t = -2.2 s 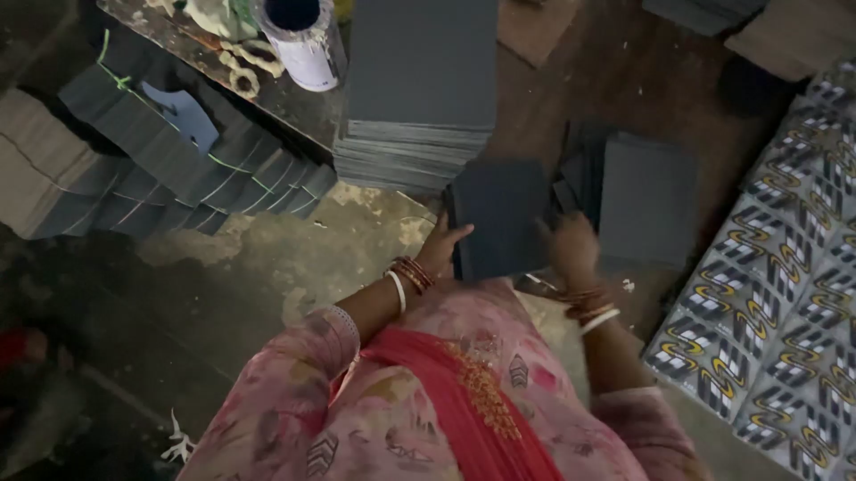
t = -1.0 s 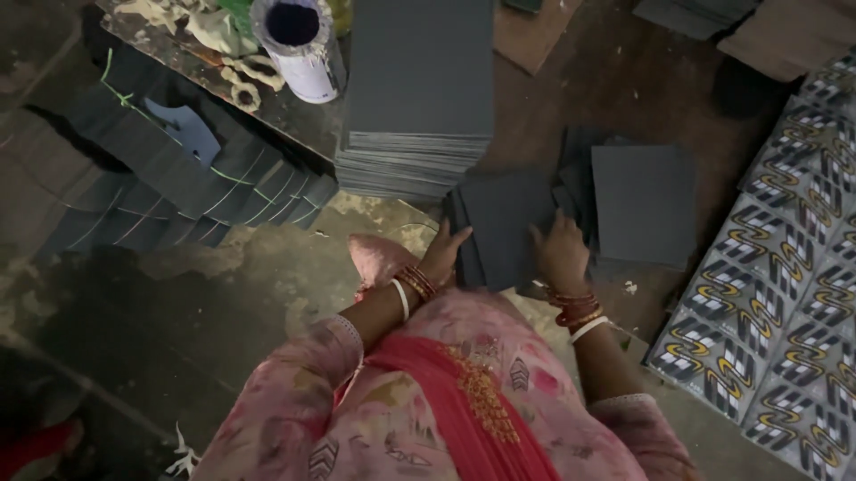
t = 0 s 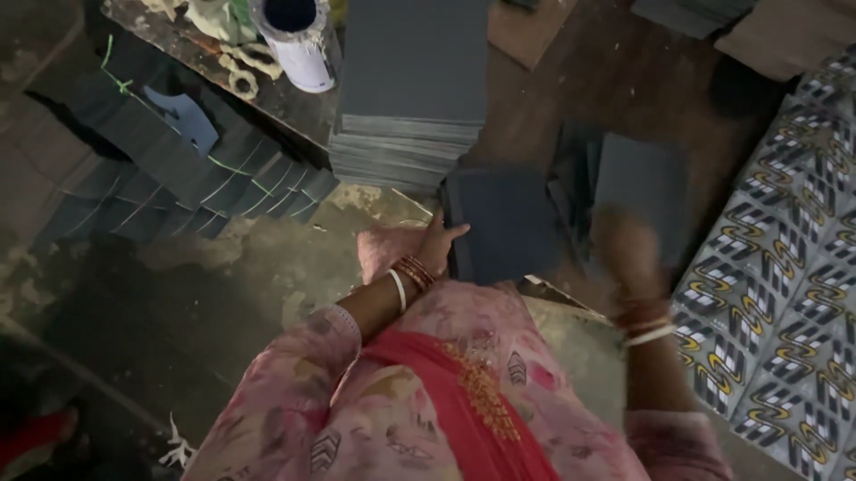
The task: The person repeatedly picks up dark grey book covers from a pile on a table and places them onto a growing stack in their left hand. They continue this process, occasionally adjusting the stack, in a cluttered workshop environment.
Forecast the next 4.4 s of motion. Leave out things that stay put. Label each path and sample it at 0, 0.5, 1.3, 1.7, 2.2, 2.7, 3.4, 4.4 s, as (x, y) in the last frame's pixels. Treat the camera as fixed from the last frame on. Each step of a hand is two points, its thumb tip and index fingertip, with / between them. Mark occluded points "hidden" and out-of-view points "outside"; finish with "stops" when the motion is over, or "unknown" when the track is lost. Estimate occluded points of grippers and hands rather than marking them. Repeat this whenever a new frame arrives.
small stack of dark grey covers: (500, 223) (488, 225) (523, 217) (516, 222) (516, 214) (510, 213) (526, 210) (523, 211)
single dark grey cover: (639, 191) (656, 174) (630, 176) hidden hidden hidden hidden hidden
single dark grey cover: hidden hidden (526, 212) (642, 188) (632, 179) hidden hidden hidden
single dark grey cover: hidden hidden hidden hidden (686, 161) (619, 181) hidden hidden
single dark grey cover: hidden hidden hidden hidden hidden hidden (664, 173) (648, 187)
left hand: (468, 226)/(464, 205) (463, 221)/(476, 218) (498, 238)/(513, 233) (490, 228)/(508, 222) (493, 221)/(515, 226) (498, 216)/(515, 221) (504, 213)/(523, 221) (504, 222)/(520, 222)
right hand: (600, 226)/(603, 223) (666, 207)/(669, 202) (557, 210)/(587, 192) (680, 197)/(713, 172) (712, 198)/(718, 178) (676, 191)/(687, 169) (631, 196)/(645, 186) (567, 203)/(595, 176)

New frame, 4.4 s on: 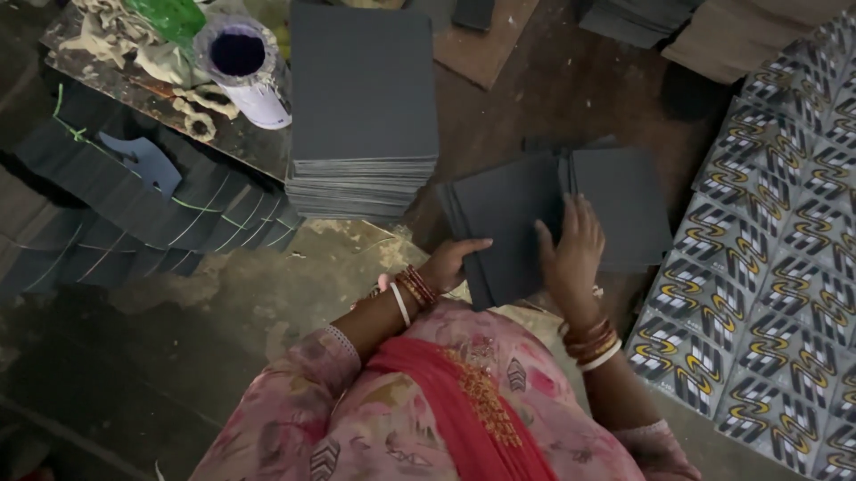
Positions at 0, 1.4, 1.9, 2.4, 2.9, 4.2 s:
small stack of dark grey covers: (503, 231) (507, 229) (497, 231) (498, 227) (507, 231) (638, 216)
single dark grey cover: hidden hidden hidden (599, 200) (514, 224) hidden
left hand: (485, 242)/(501, 241) (484, 244)/(499, 243) (479, 234)/(498, 240) (481, 227)/(500, 230) (483, 225)/(505, 233) (549, 219)/(541, 207)
right hand: (544, 222)/(568, 195) (628, 201)/(671, 176) (650, 199)/(678, 175) (674, 213)/(674, 193) (582, 229)/(583, 208) (690, 215)/(718, 199)

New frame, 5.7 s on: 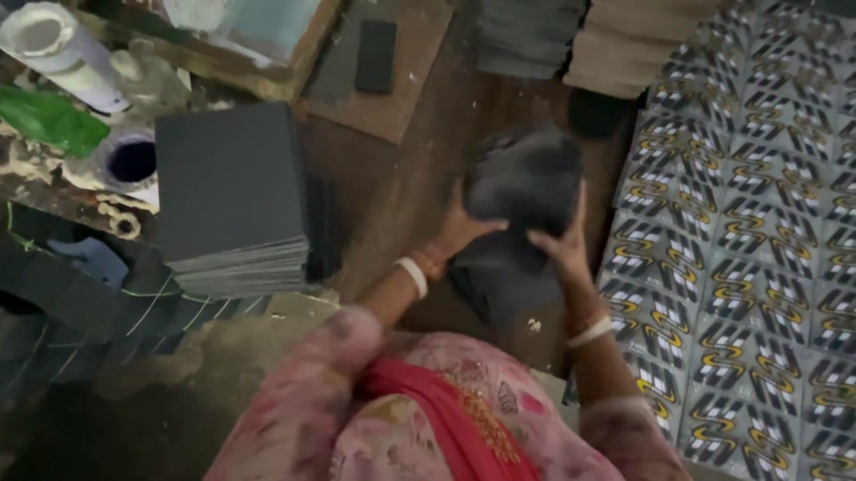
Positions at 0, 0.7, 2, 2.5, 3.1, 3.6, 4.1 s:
bunch of dark grey covers: (524, 198) (517, 213) (535, 220) (524, 216) (519, 226) (622, 130) (577, 131)
left hand: (502, 222)/(463, 168) (471, 233)/(468, 167) (484, 237)/(469, 185) (490, 234)/(465, 168) (476, 234)/(475, 186) (624, 90)/outside (439, 245)/(431, 230)
right hand: (535, 232)/(594, 173) (537, 244)/(584, 198) (551, 256)/(584, 231) (544, 248)/(605, 197) (556, 255)/(584, 216) (603, 183)/(613, 181) (588, 200)/(584, 201)

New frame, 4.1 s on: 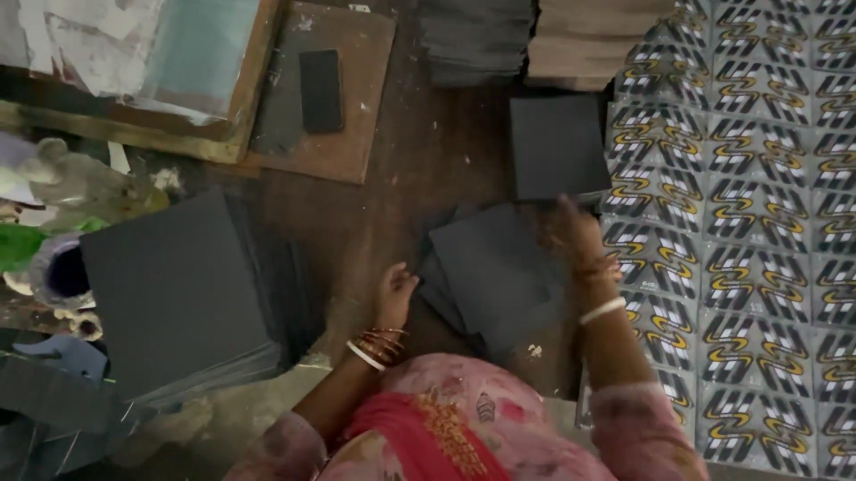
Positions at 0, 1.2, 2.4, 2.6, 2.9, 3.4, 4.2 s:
bunch of dark grey covers: (495, 273) (483, 238) (480, 250) (470, 246) (479, 246) (457, 275) (560, 168)
left hand: (418, 278)/(408, 263) (439, 283)/(425, 246) (452, 262)/(434, 223) (446, 255)/(438, 231) (422, 278)/(422, 242) (428, 284)/(387, 226) (492, 180)/(480, 109)
right hand: (557, 209)/(555, 209) (507, 270)/(528, 247) (509, 255)/(521, 228) (508, 252)/(543, 221) (510, 267)/(519, 254) (501, 292)/(536, 243) (557, 222)/(561, 225)

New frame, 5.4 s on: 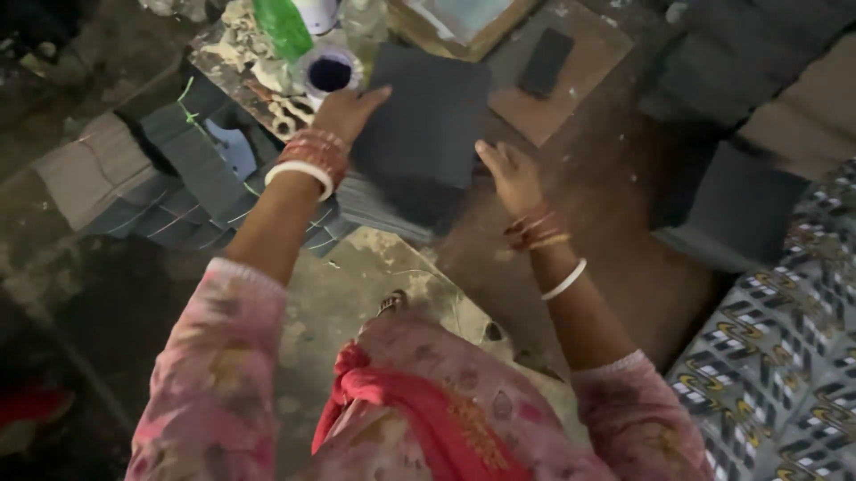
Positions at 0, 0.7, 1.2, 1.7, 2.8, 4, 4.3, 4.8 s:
thick stack of dark grey covers: (423, 123) (407, 102) (400, 88) (392, 86) (399, 99) (386, 83) (396, 93) (396, 91)
single dark grey cover: hidden hidden (448, 71) outside outside hidden hidden hidden
single dark grey cover: hidden hidden hidden (563, 88) (437, 86) hidden hidden hidden
single dark grey cover: hidden hidden hidden hidden hidden (357, 35) (378, 60) (510, 111)
left hand: (381, 107)/(374, 99) (370, 113)/(392, 121) (367, 103)/(383, 102) (362, 95)/(383, 92) (367, 113)/(386, 112) (360, 91)/(382, 93) (364, 92)/(386, 99) (364, 97)/(386, 100)
right hand: (480, 146)/(487, 140) (469, 121)/(481, 119) (556, 172)/(583, 155) (583, 138)/(588, 122) (501, 117)/(508, 107) (425, 108)/(461, 92) (451, 112)/(484, 104) (565, 153)/(602, 143)

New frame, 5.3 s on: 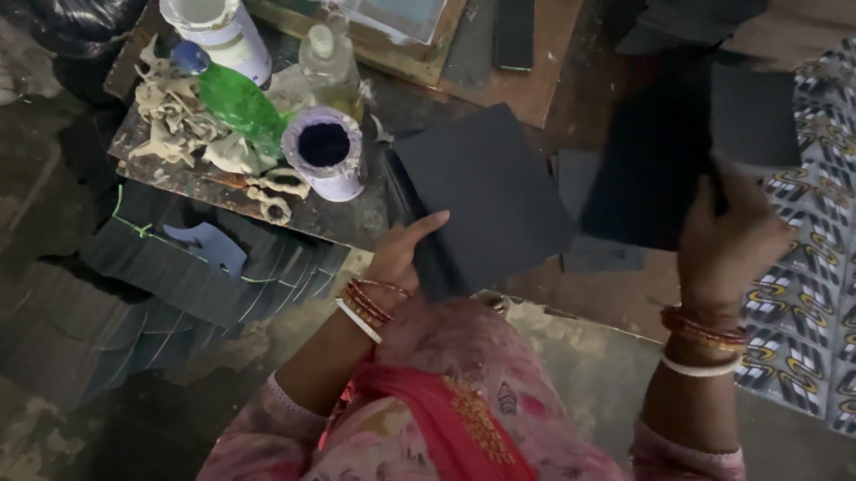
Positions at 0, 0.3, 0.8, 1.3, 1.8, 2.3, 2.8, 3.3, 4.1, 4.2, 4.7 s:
thick stack of dark grey covers: (479, 200) (472, 199) (476, 200) (475, 202) (470, 210) (477, 203) (460, 210) (468, 207) (468, 204) (475, 198) (466, 205)
single dark grey cover: (649, 154) (483, 191) hidden hidden hidden hidden hidden hidden hidden hidden hidden
single dark grey cover: hidden hidden hidden hidden (589, 160) (487, 193) hidden hidden hidden hidden hidden
single dark grey cover: hidden hidden hidden hidden hidden hidden (606, 118) (551, 181) hidden hidden hidden
single dark grey cover: hidden hidden hidden hidden hidden hidden hidden hidden (497, 179) (487, 192) (591, 108)
right hand: (701, 190)/(707, 170) (518, 182)/(550, 161) (501, 202)/(503, 178) (531, 179)/(558, 156) (668, 169)/(675, 139) (490, 224)/(515, 188) (706, 137)/(698, 119) (635, 176)/(644, 174) (572, 177)/(579, 137) (540, 188)/(561, 143) (659, 141)/(657, 126)

